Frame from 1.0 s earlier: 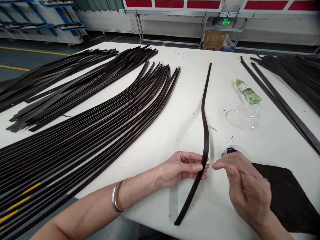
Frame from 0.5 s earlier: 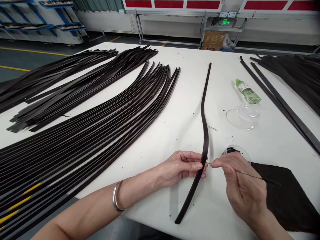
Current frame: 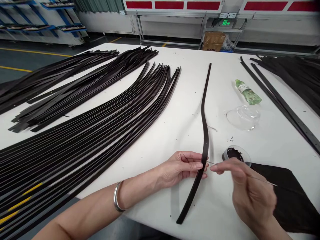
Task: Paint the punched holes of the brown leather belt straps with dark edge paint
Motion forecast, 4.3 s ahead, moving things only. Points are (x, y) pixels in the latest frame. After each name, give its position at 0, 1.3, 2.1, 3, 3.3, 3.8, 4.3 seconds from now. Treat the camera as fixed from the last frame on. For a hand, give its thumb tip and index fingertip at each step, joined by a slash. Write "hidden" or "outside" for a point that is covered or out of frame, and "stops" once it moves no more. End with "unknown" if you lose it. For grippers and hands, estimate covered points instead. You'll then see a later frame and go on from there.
thin metal paint applicator rod: (247, 175) (267, 156) (284, 156) (249, 174) (247, 174) (245, 175) (244, 174)
right hand: (232, 170)/(217, 170) (255, 153)/(246, 160) (273, 151)/(255, 158) (231, 171)/(223, 176) (230, 171)/(222, 176) (227, 170)/(217, 173) (226, 169)/(216, 171)

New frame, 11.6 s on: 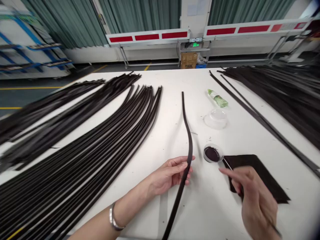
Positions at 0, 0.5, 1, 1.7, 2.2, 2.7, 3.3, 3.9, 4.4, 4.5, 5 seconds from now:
thin metal paint applicator rod: (243, 186) (229, 145) (224, 147) (228, 145) (218, 165) (216, 166) (214, 167) (218, 168) (208, 137) (208, 134) (237, 144)
left hand: (189, 165)/(194, 159) (190, 167)/(195, 163) (190, 167)/(195, 163) (189, 168)/(194, 162) (189, 169)/(194, 163) (189, 170)/(194, 164) (190, 170)/(194, 164) (189, 170)/(194, 163) (189, 170)/(194, 165) (189, 170)/(194, 166) (189, 165)/(192, 163)
right hand: (245, 180)/(223, 170) (223, 147)/(220, 155) (218, 148)/(217, 155) (227, 141)/(219, 148) (209, 166)/(202, 170) (206, 168)/(198, 171) (204, 170)/(197, 171) (208, 168)/(198, 170) (192, 138)/(198, 137) (193, 135)/(199, 132) (230, 143)/(223, 150)

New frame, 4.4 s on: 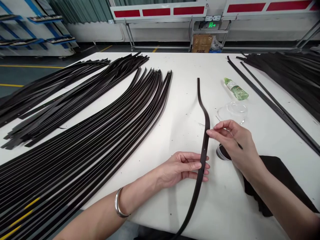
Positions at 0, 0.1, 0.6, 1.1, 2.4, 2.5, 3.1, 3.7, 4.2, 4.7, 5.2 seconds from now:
dark brown leather belt strap: (203, 157) (203, 158) (202, 152) (204, 152) (204, 154) (204, 155) (204, 155) (204, 155) (203, 155) (205, 156) (202, 151)
thin metal paint applicator rod: (230, 131) (229, 129) (263, 143) (247, 146) (242, 165) (240, 165) (238, 166) (236, 169) (268, 171) (234, 150) (271, 144)
right hand: (209, 131)/(215, 131) (210, 127)/(216, 125) (255, 141)/(242, 148) (239, 147)/(238, 155) (227, 165)/(222, 174) (225, 165)/(220, 172) (224, 166)/(215, 168) (222, 167)/(213, 168) (244, 164)/(228, 162) (212, 142)/(222, 144) (256, 140)/(243, 139)

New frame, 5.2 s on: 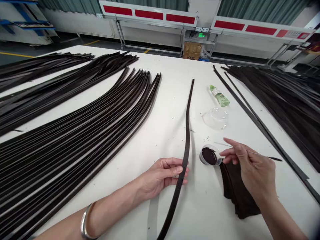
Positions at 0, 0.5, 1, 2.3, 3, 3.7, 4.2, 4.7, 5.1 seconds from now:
thin metal paint applicator rod: (247, 151) (229, 152) (238, 152) (219, 176) (216, 177) (217, 167) (216, 144) (232, 153) (226, 152)
right hand: (235, 147)/(224, 145) (221, 151)/(218, 158) (229, 150)/(222, 159) (206, 173)/(197, 176) (204, 175)/(195, 177) (205, 164)/(204, 163) (206, 140)/(204, 134) (223, 152)/(219, 160) (217, 152)/(217, 161)

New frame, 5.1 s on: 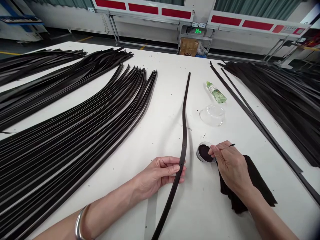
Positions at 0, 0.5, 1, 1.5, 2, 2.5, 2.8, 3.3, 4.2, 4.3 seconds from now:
thin metal paint applicator rod: (221, 149) (234, 149) (219, 171) (216, 171) (211, 175) (210, 171) (217, 169) (207, 138) (222, 149) (220, 149)
right hand: (212, 149)/(212, 158) (232, 146)/(219, 153) (206, 170)/(200, 179) (202, 170)/(194, 175) (198, 171)/(189, 175) (198, 170)/(188, 174) (216, 159)/(206, 159) (193, 137)/(197, 135) (213, 149)/(211, 156) (212, 149)/(211, 156)

